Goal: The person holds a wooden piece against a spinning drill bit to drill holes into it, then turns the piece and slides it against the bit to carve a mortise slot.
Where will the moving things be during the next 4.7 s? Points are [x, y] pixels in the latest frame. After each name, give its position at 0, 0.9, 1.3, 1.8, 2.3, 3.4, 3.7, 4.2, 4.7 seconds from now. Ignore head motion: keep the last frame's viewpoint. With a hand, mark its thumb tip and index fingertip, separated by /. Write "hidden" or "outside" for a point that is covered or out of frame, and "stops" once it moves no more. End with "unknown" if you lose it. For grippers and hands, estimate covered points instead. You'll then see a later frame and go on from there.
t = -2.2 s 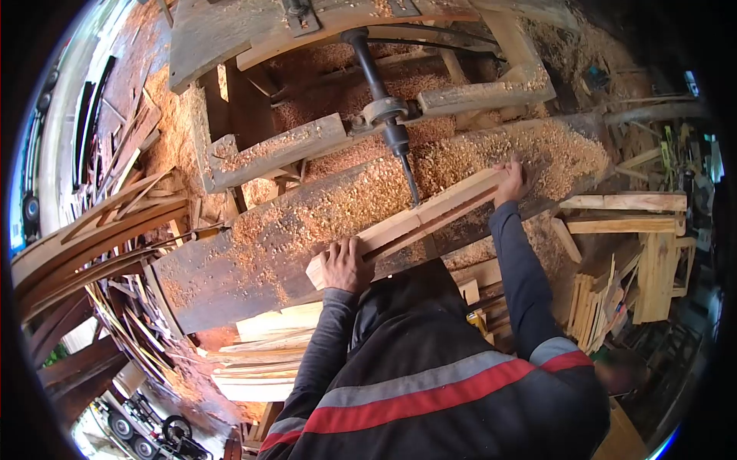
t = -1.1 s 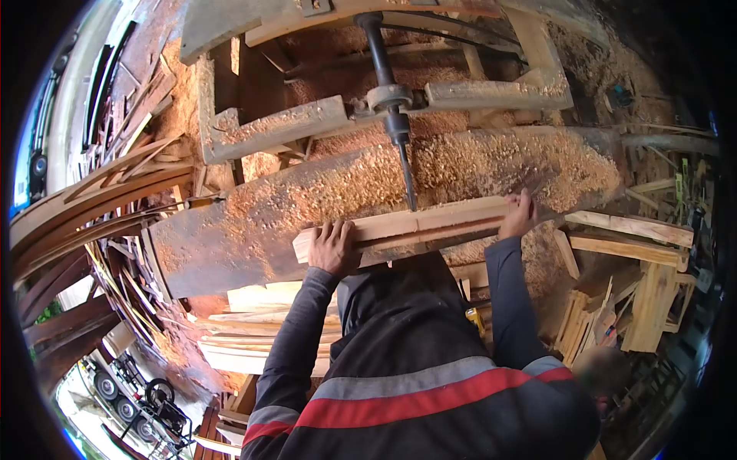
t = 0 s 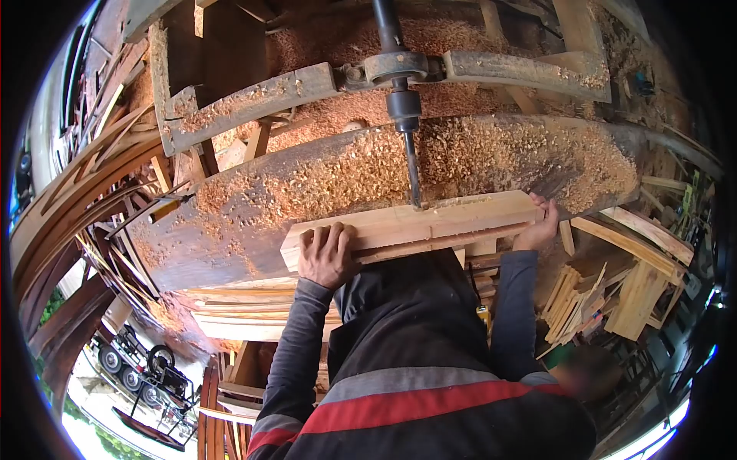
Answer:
long grooved wooden piece: [417, 228] [420, 232] [416, 221] [369, 240] [426, 228] [422, 225] [423, 221] [424, 215] [424, 224]
left hand: [354, 257]/[351, 229] [350, 251]/[341, 231] [351, 254]/[340, 235] [292, 271]/[277, 256] [354, 246]/[348, 226] [361, 251]/[361, 226] [365, 247]/[359, 222] [372, 246]/[363, 224] [368, 246]/[355, 227]
right hand: [554, 203]/[544, 206] [544, 196]/[539, 197] [550, 169]/[536, 173] [494, 182]/[478, 193] [555, 193]/[544, 197] [550, 195]/[543, 191] [552, 180]/[543, 177] [547, 150]/[539, 150] [549, 176]/[536, 174]

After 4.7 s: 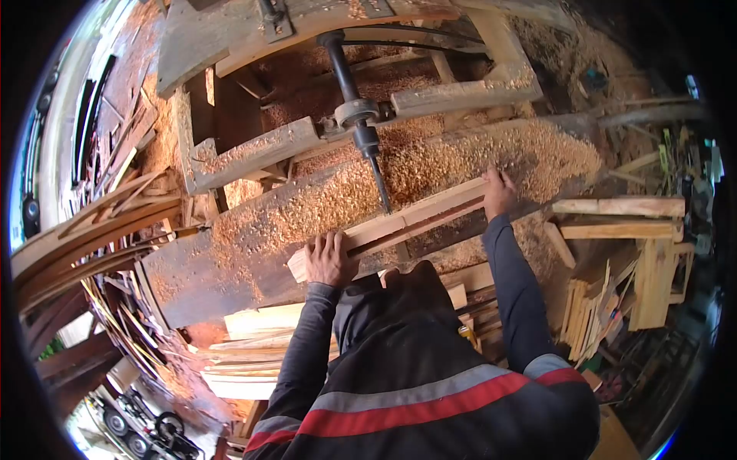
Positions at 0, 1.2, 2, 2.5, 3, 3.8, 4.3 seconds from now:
left hand: [355, 254]/[341, 234] [346, 268]/[343, 244] [344, 259]/[332, 238] [340, 255]/[328, 232] [353, 264]/[342, 243] [347, 262]/[339, 241] [346, 258]/[338, 238]
right hand: [494, 165]/[486, 169] [504, 199]/[495, 204] [503, 178]/[495, 184] [498, 162]/[491, 167] [513, 196]/[506, 203] [509, 180]/[502, 187] [506, 170]/[499, 175]

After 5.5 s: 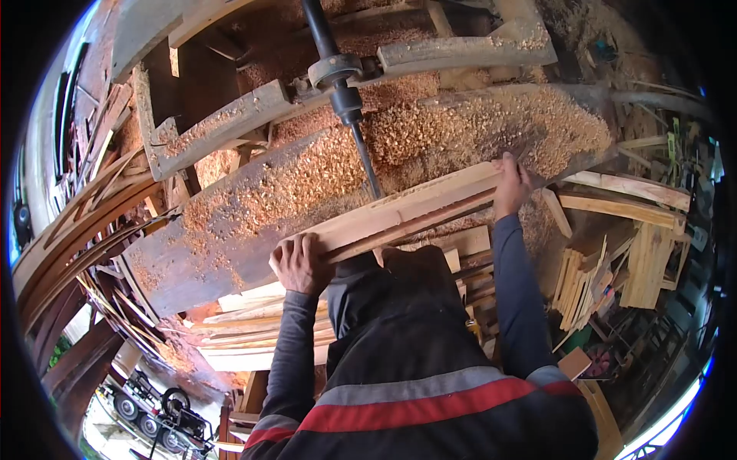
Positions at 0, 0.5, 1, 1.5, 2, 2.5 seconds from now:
long grooved wooden piece: [395, 216] [379, 192] [318, 232] [389, 196] [395, 223] [391, 210]
left hand: [329, 254]/[314, 236] [335, 252]/[314, 230] [269, 281]/[255, 268] [322, 243]/[312, 218] [333, 261]/[325, 236] [330, 247]/[321, 222]
right hand: [506, 154]/[499, 156] [487, 95]/[482, 108] [430, 150]/[421, 157] [510, 137]/[503, 143] [520, 168]/[514, 177] [518, 150]/[511, 159]

